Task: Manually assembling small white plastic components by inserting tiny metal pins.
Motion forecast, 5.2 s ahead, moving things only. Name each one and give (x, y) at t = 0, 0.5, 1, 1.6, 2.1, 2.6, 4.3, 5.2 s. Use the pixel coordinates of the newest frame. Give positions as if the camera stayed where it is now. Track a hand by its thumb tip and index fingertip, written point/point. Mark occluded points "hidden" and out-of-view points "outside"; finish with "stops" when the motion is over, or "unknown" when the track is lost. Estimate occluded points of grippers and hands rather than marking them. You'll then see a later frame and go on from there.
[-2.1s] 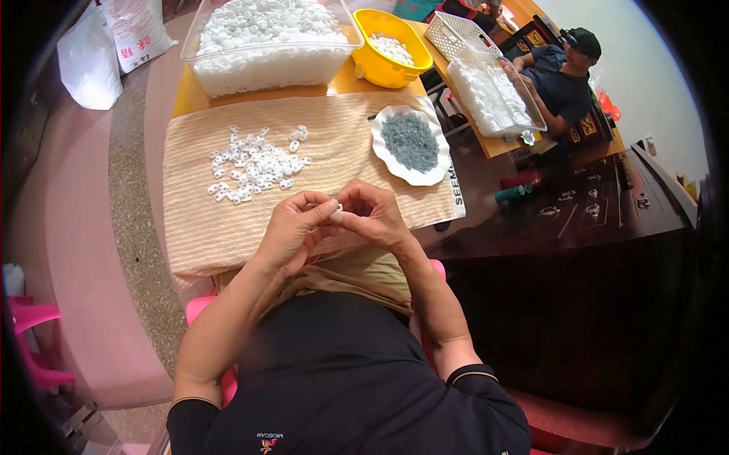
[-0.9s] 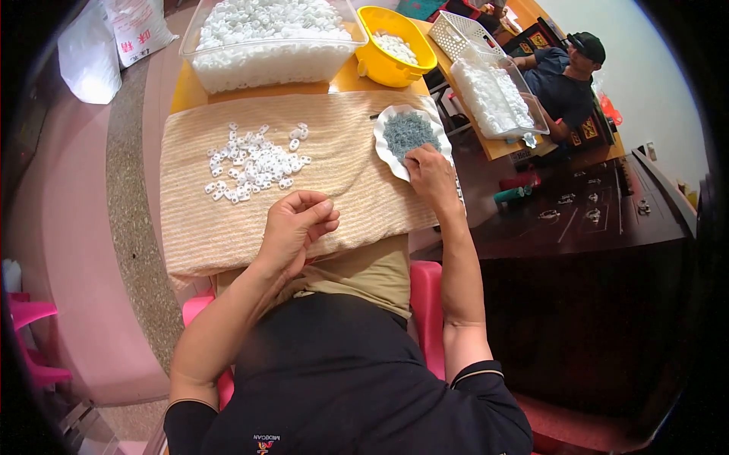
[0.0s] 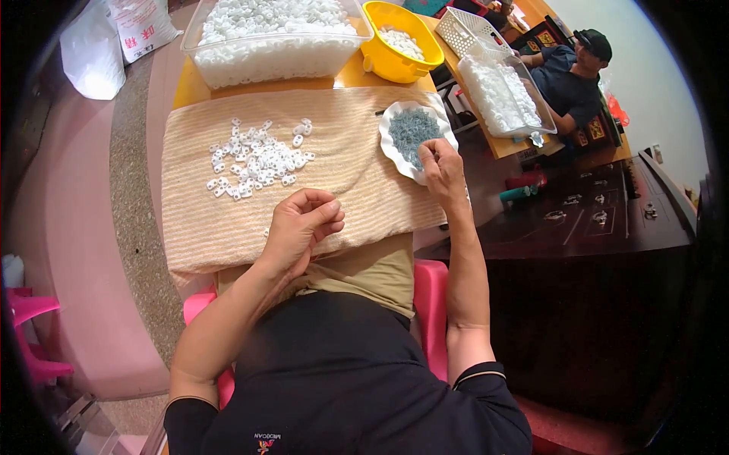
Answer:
right hand: (422, 146)/(423, 149) (359, 189)/(357, 198) (349, 201)/(346, 205) (350, 206)/(345, 207) (351, 203)/(349, 210) (347, 205)/(344, 211) (346, 207)/(339, 214) (413, 158)/(418, 155)

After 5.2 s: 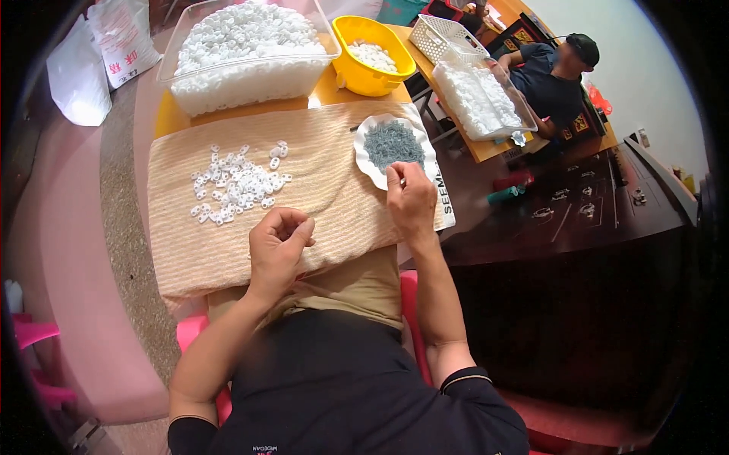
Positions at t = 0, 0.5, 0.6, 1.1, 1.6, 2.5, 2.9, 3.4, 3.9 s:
right hand: (390, 171)/(394, 168) (327, 227)/(320, 219) (325, 227)/(320, 220) (330, 219)/(327, 220) (327, 222)/(326, 223) (328, 224)/(326, 226) (324, 224)/(321, 228) (325, 226)/(323, 230) (330, 223)/(321, 221)

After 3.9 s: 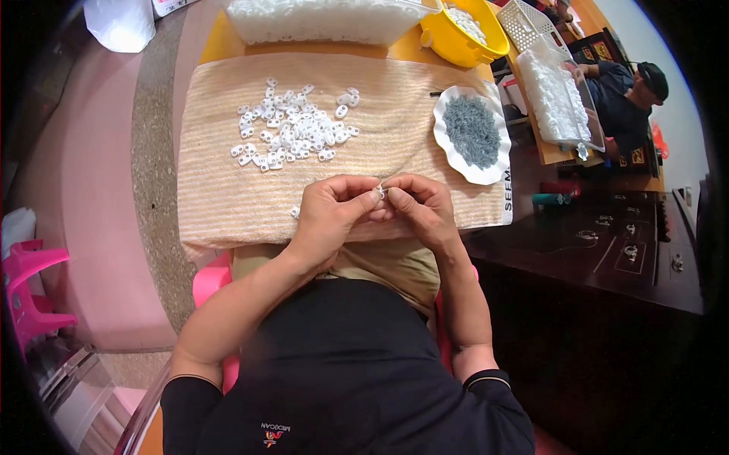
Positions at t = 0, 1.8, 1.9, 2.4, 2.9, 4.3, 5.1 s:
small white plastic base: (380, 191) hidden hidden (368, 177) (364, 174) (370, 181) (369, 185)
white two-hole plastic cap: (342, 111) (341, 115) (346, 121) hidden hidden (381, 174) (378, 180)
right hand: (392, 193)/(382, 188) (355, 118)/(350, 112) (360, 118)/(358, 113) (387, 135)/(387, 132) (380, 138)/(379, 129) (386, 184)/(378, 164) (383, 189)/(375, 170)

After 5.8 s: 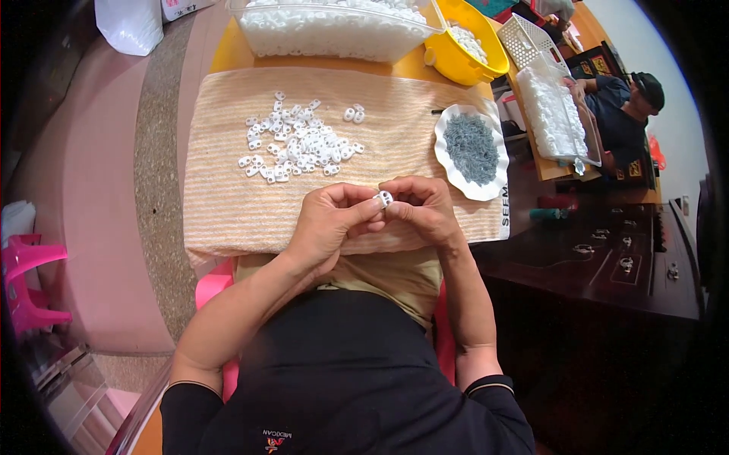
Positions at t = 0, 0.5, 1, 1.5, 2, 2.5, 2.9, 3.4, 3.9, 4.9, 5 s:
small white plastic base: (359, 108) (359, 108) (359, 108) (359, 108) (359, 108) hidden hidden hidden hidden (374, 199) (374, 198)
left hand: (375, 201)/(377, 196) (377, 200)/(377, 196) (378, 200)/(374, 199) (378, 203)/(375, 206) (383, 202)/(381, 206) (380, 201)/(380, 205) (383, 203)/(384, 205) (360, 179)/(366, 184) (369, 189)/(373, 189) (379, 206)/(380, 194) (379, 206)/(380, 194)
right hand: (389, 208)/(381, 190) (390, 205)/(383, 189) (387, 209)/(379, 191) (387, 215)/(383, 205) (488, 62)/(488, 59) (364, 123)/(363, 113) (365, 114)/(364, 108) (370, 154)/(367, 149) (384, 194)/(375, 186) (443, 164)/(453, 153) (440, 164)/(451, 153)

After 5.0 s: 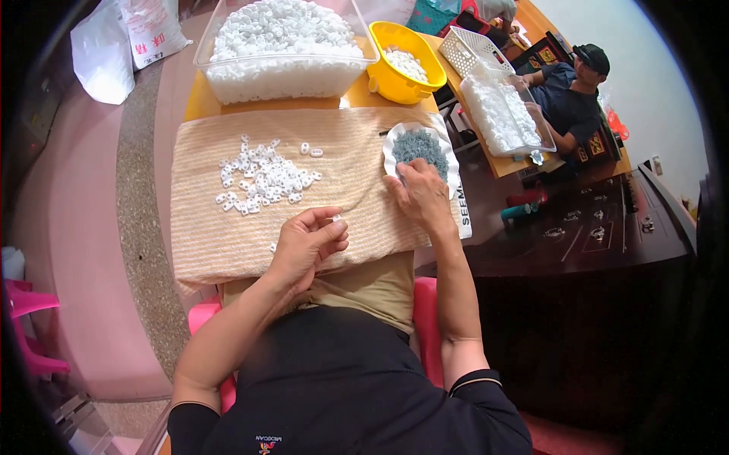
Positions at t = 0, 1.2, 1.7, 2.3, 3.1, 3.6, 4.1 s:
right hand: (393, 179)/(402, 168) (365, 199)/(366, 194) (350, 217)/(347, 216) (354, 220)/(348, 216) stops

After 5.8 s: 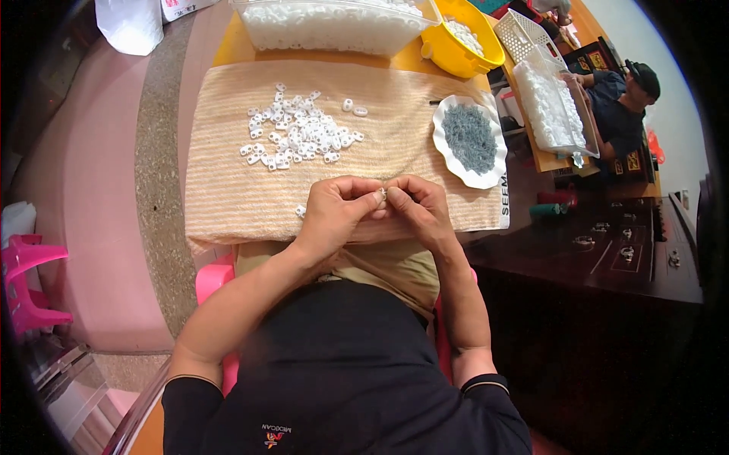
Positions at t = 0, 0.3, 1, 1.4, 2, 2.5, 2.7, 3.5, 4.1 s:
small white plastic base: (383, 196) (383, 194) (383, 194) (382, 191) (373, 182) stops
left hand: (380, 196)/(383, 189) (382, 195)/(384, 191) (381, 194)/(382, 190) (380, 190)/(382, 188) (370, 182)/(372, 179) unknown
right hand: (390, 191)/(383, 194) (392, 191)/(385, 195) (396, 186)/(383, 194) (403, 185)/(387, 186) (392, 139)/(389, 139) (365, 114)/(365, 108) (376, 124)/(377, 120) (402, 149)/(394, 141) (395, 149)/(391, 142)

